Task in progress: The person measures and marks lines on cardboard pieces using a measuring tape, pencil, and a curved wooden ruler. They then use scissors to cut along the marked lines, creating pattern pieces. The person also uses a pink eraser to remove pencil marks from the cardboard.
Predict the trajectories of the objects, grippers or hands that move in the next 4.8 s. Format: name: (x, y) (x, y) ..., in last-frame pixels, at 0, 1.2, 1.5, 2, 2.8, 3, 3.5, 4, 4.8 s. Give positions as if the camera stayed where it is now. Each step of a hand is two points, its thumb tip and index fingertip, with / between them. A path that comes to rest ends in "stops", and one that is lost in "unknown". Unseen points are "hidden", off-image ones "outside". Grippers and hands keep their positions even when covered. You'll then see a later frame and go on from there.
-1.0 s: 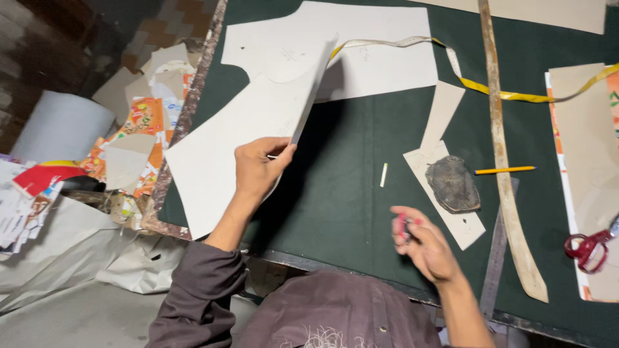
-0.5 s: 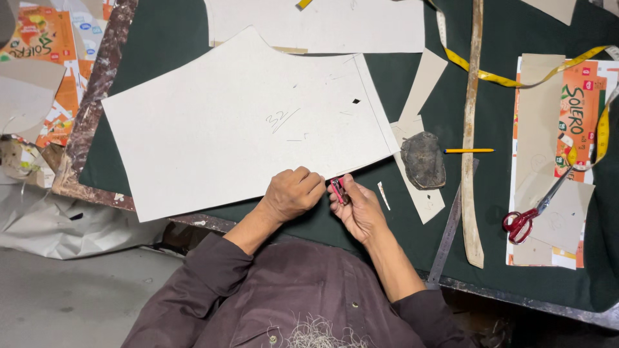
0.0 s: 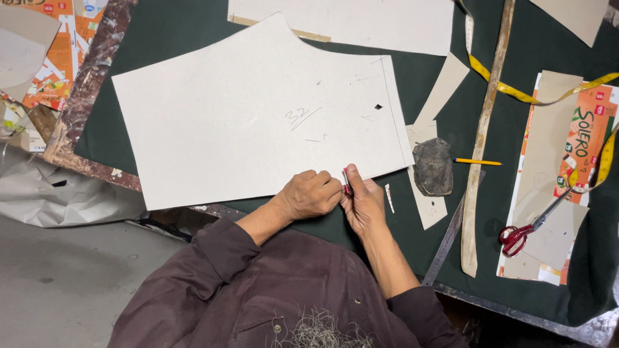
white cardboard pattern piece marked 32 with cereal print on the back: (261, 121) (275, 117) (314, 130) (358, 127) (349, 125) (349, 124) (346, 127) (349, 128) (477, 77)
small pink stapler: (347, 187) (504, 221) (495, 235) stops
red-handled scissors: (532, 227) (532, 227) (535, 228) (551, 235) (464, 230) (465, 231) (417, 236) (432, 255) (471, 267)
left hand: (333, 189)/(327, 193) (336, 177)/(335, 172) (390, 177)/(383, 175) (410, 184)/(418, 173) (411, 197)/(422, 173) (413, 196)/(421, 173) (409, 194)/(410, 177) (398, 189)/(421, 167) (498, 20)/(514, 8)
right hand: (354, 166)/(347, 175) (488, 206)/(495, 211) (553, 202)/(555, 211) (577, 198)/(600, 194) (427, 187)/(420, 200) (429, 188)/(421, 201) (446, 189)/(441, 191) (445, 193)/(442, 202) (429, 263)/(445, 260)

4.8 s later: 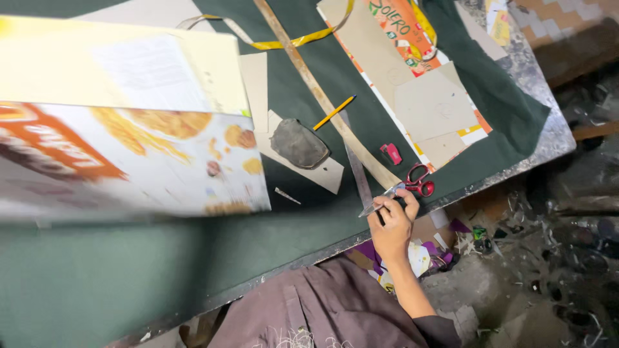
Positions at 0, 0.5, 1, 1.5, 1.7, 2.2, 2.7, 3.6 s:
white cardboard pattern piece marked 32 with cereal print on the back: (121, 126) (217, 196) (215, 192) (219, 189) (217, 188) (218, 189) (218, 189) (191, 205)
red-handled scissors: (400, 189) (421, 191) (326, 169) (319, 160) (317, 161) (320, 159) (334, 160) (328, 162)
left hand: (64, 92)/(60, 78) (260, 138)/(266, 117) (285, 153)/(281, 136) (283, 139)/(286, 130) (283, 138)/(286, 131) (282, 136)/(286, 130) (294, 144)/(283, 128) (293, 162)/(295, 145)
right hand: (369, 213)/(375, 202) (404, 200)/(402, 197) (328, 186)/(332, 173) (321, 176)/(326, 159) (321, 177)/(326, 161) (322, 175)/(328, 159) (336, 175)/(340, 162) (333, 177)/(338, 164)

